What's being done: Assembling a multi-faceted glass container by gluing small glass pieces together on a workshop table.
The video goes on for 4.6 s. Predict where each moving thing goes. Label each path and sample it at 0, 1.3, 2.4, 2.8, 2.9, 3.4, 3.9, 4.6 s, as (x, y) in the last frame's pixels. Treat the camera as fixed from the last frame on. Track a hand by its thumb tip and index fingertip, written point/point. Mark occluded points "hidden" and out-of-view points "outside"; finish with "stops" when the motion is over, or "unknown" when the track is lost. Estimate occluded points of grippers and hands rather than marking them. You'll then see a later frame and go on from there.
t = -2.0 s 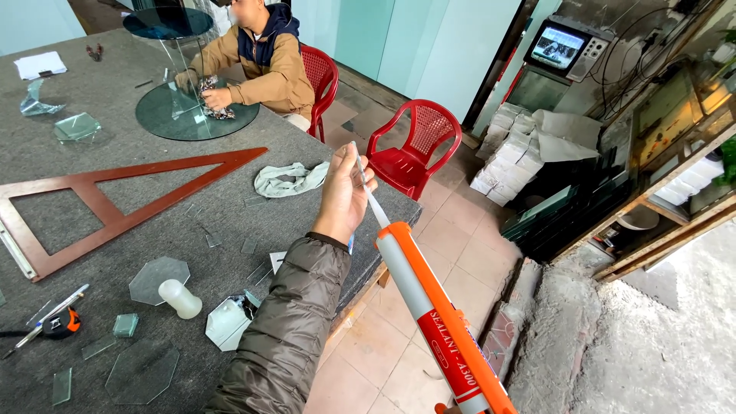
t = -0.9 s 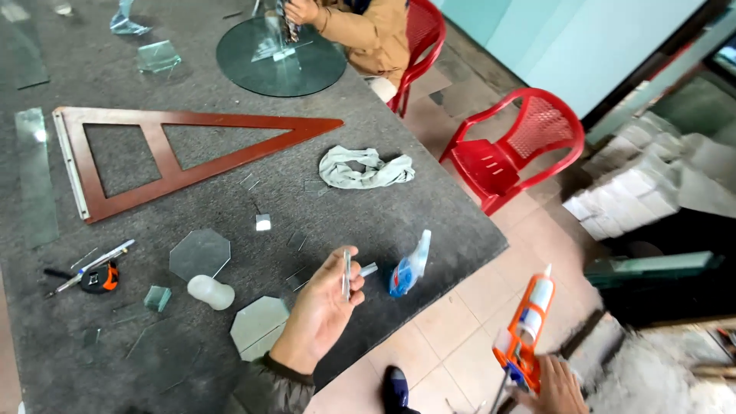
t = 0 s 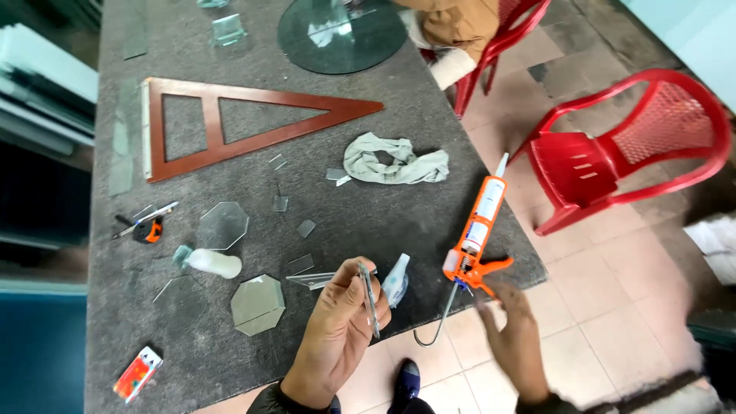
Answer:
small rectangular glass piece: (369, 300) outside outside outside outside outside outside outside
left hand: (358, 280)/(370, 270) outside outside outside outside outside outside outside
right hand: (478, 310)/(484, 287) outside outside outside outside outside outside outside

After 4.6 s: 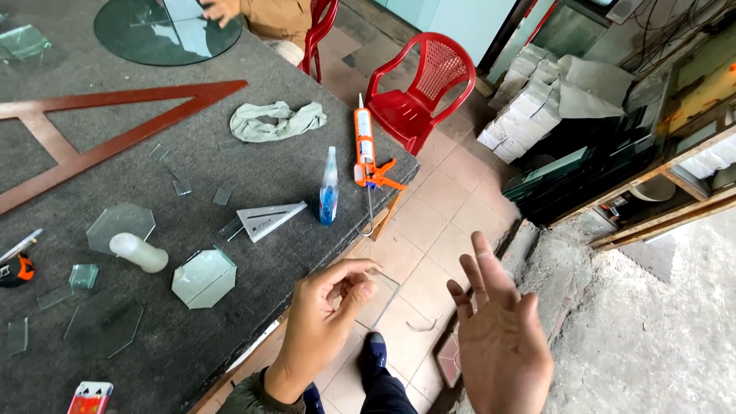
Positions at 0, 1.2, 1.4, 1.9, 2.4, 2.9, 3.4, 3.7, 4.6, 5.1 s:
small rectangular glass piece: (376, 299) (342, 257) (331, 284) (320, 281) (230, 314) (96, 380) (55, 373) outside outside (37, 303)
left hand: (372, 285)/(378, 269) (334, 245)/(336, 243) (323, 276)/(322, 271) (309, 275)/(308, 269) (223, 323)/(221, 321) (79, 388)/(83, 382) (35, 379)/(37, 374) outside outside (27, 309)/(27, 309)
right hand: (535, 294)/(480, 251) (421, 235)/(420, 229) (414, 210)/(410, 207) (415, 192)/(412, 192) unknown

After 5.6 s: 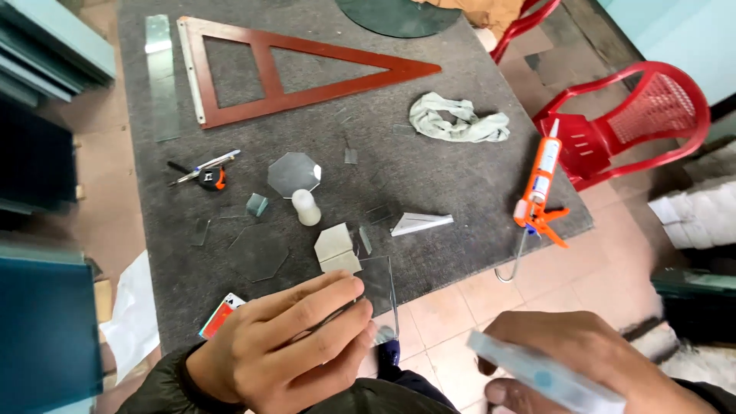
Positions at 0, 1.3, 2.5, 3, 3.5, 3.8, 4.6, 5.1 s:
small rectangular glass piece: (377, 297) (383, 345) (320, 303) (326, 286) (320, 281) (317, 264) (316, 253) (314, 253)
blue glass cleaner spray bottle: (546, 380) (525, 387) (532, 224) stops
left hand: (374, 328)/(359, 335) (372, 386)/(368, 379) (316, 299)/(314, 303) (328, 288)/(317, 293) (320, 281)/(311, 288) (310, 263)/(303, 271) (321, 278)/(304, 241) (318, 275)/(301, 241)
right hand: (487, 384)/(497, 372) (463, 389)/(482, 385) (506, 248)/(542, 226) (328, 304)/(332, 285) (322, 295)/(324, 287) (318, 270)/(325, 274) (318, 259)/(319, 256) (317, 257)/(318, 256)

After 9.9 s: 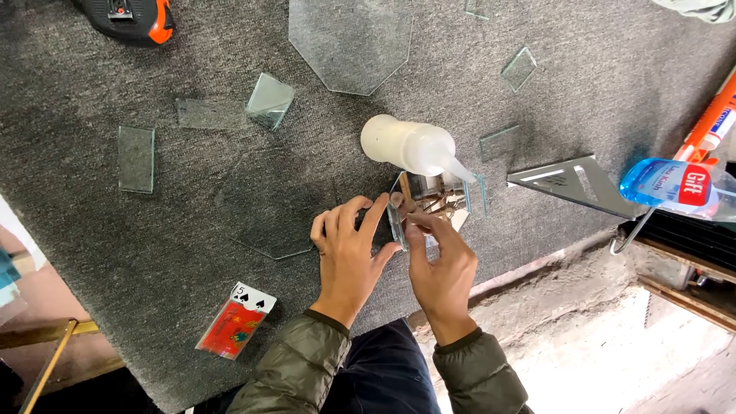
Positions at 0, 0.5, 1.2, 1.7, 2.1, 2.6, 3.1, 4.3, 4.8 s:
blue glass cleaner spray bottle: (690, 187) (690, 187) (690, 187) (690, 187) (690, 187) (690, 187) (690, 187) (470, 357) (446, 350)
left hand: (397, 245)/(386, 199) (410, 250)/(391, 199) (401, 245)/(394, 200) (403, 246)/(391, 197) (402, 247)/(393, 198) (410, 246)/(390, 198) (369, 320)/(347, 277) (365, 348)/(364, 287) (358, 348)/(359, 289)
right hand: (412, 223)/(408, 220) (417, 226)/(415, 216) (397, 235)/(404, 223) (399, 232)/(404, 220) (401, 229)/(406, 218) (408, 230)/(410, 218) (664, 293)/(672, 288) (471, 311)/(458, 277) (416, 303)/(425, 272)

